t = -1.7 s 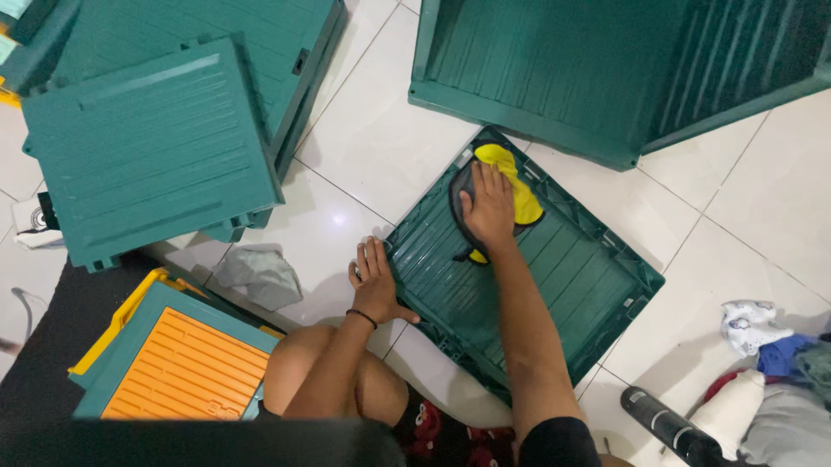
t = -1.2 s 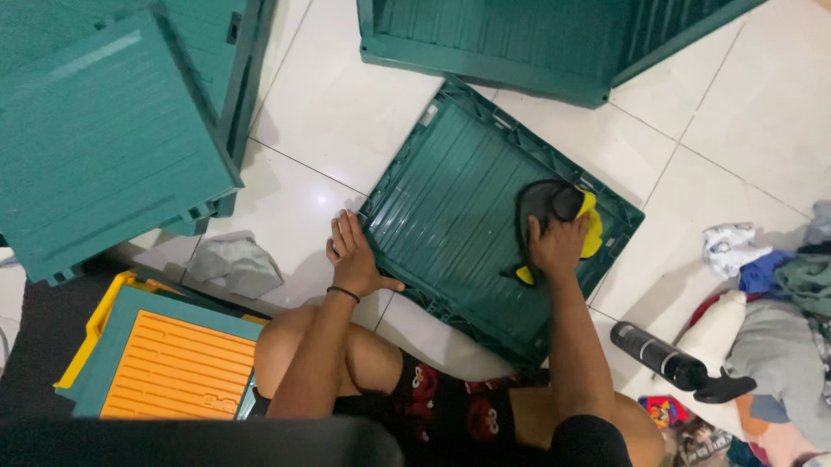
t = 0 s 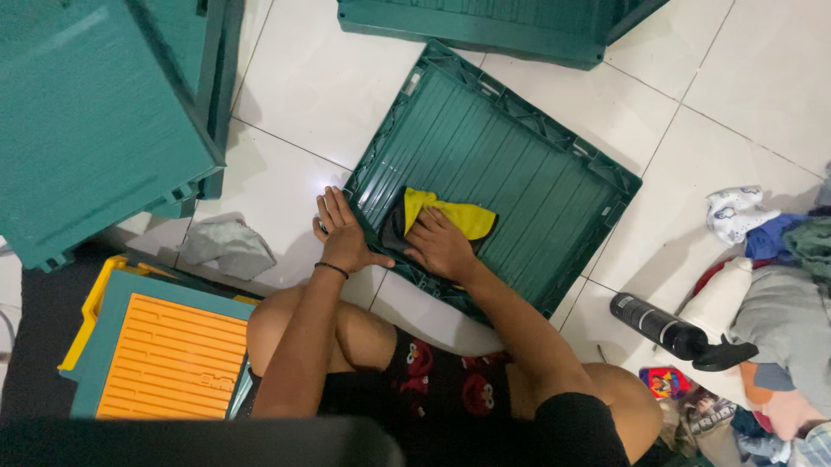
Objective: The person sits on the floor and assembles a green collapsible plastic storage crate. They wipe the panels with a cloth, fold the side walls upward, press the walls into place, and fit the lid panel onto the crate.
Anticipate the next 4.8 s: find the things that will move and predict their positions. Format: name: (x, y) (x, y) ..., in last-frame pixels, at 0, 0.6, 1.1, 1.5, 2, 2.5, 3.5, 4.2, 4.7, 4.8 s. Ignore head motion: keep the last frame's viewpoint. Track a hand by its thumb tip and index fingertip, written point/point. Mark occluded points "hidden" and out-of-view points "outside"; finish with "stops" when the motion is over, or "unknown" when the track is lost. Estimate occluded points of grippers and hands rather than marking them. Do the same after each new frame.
yellow and grey cleaning cloth: (436, 224) (457, 252) (507, 287) (469, 271) (505, 293) (493, 263) (479, 254) (501, 221) (514, 225) (514, 228)
left hand: (392, 266)/(330, 192) (391, 265)/(329, 189) (386, 264)/(324, 186) (375, 262)/(312, 184) (373, 262)/(311, 183) (452, 244)/(436, 191) (448, 231)/(442, 194) (446, 230)/(441, 194) stops
right hand: (407, 255)/(406, 232) (450, 288)/(443, 252) (500, 329)/(489, 296) (444, 305)/(428, 276) (496, 335)/(475, 318) (456, 284)/(475, 253) (447, 280)/(459, 240) (464, 234)/(491, 200) (510, 199)/(554, 191) (514, 205)/(555, 196)

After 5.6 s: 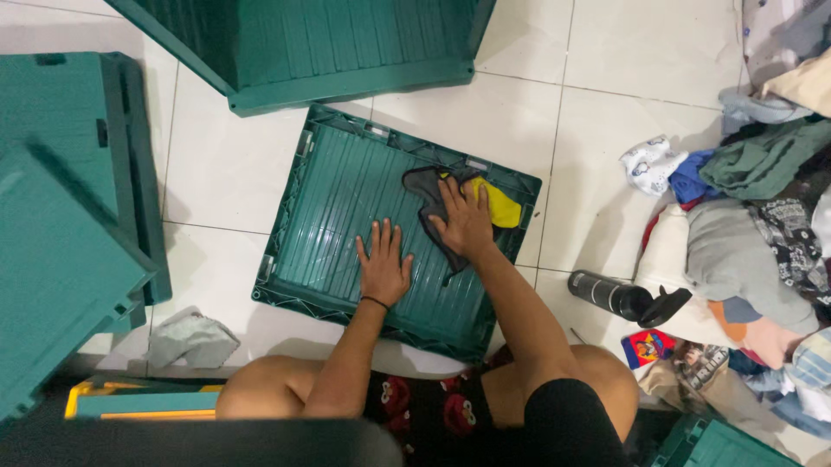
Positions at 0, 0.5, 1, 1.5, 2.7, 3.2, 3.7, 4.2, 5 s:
yellow and grey cleaning cloth: (458, 208) (438, 246) (407, 237) (385, 260) (450, 198) (432, 262) (427, 288) (466, 212) (463, 226)
left hand: (410, 254)/(396, 224) (382, 291)/(342, 231) (378, 314)/(336, 237) (383, 316)/(354, 249) (388, 313)/(343, 233) (381, 311)/(341, 234) stops
right hand: (430, 223)/(442, 185) (412, 274)/(414, 235) (399, 263)/(383, 230) (379, 288)/(366, 257) (433, 214)/(434, 179) (443, 282)/(420, 263) (435, 321)/(414, 293) (454, 233)/(452, 197) (449, 245)/(455, 210)

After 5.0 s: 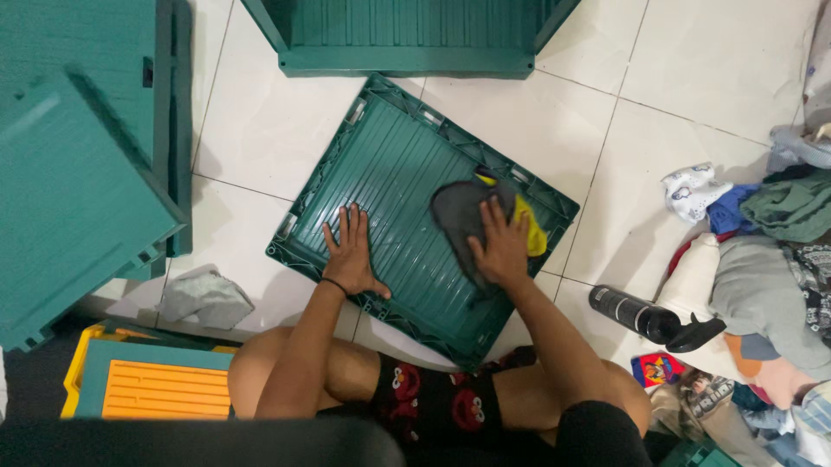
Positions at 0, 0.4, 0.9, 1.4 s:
yellow and grey cleaning cloth: (486, 224) (470, 243) (457, 220) (409, 256)
left hand: (388, 300)/(357, 213) (389, 298)/(359, 213) (388, 295)/(366, 213) (349, 273)/(289, 208)
right hand: (468, 242)/(480, 208) (448, 270)/(456, 232) (442, 241)/(441, 207) (399, 284)/(385, 256)

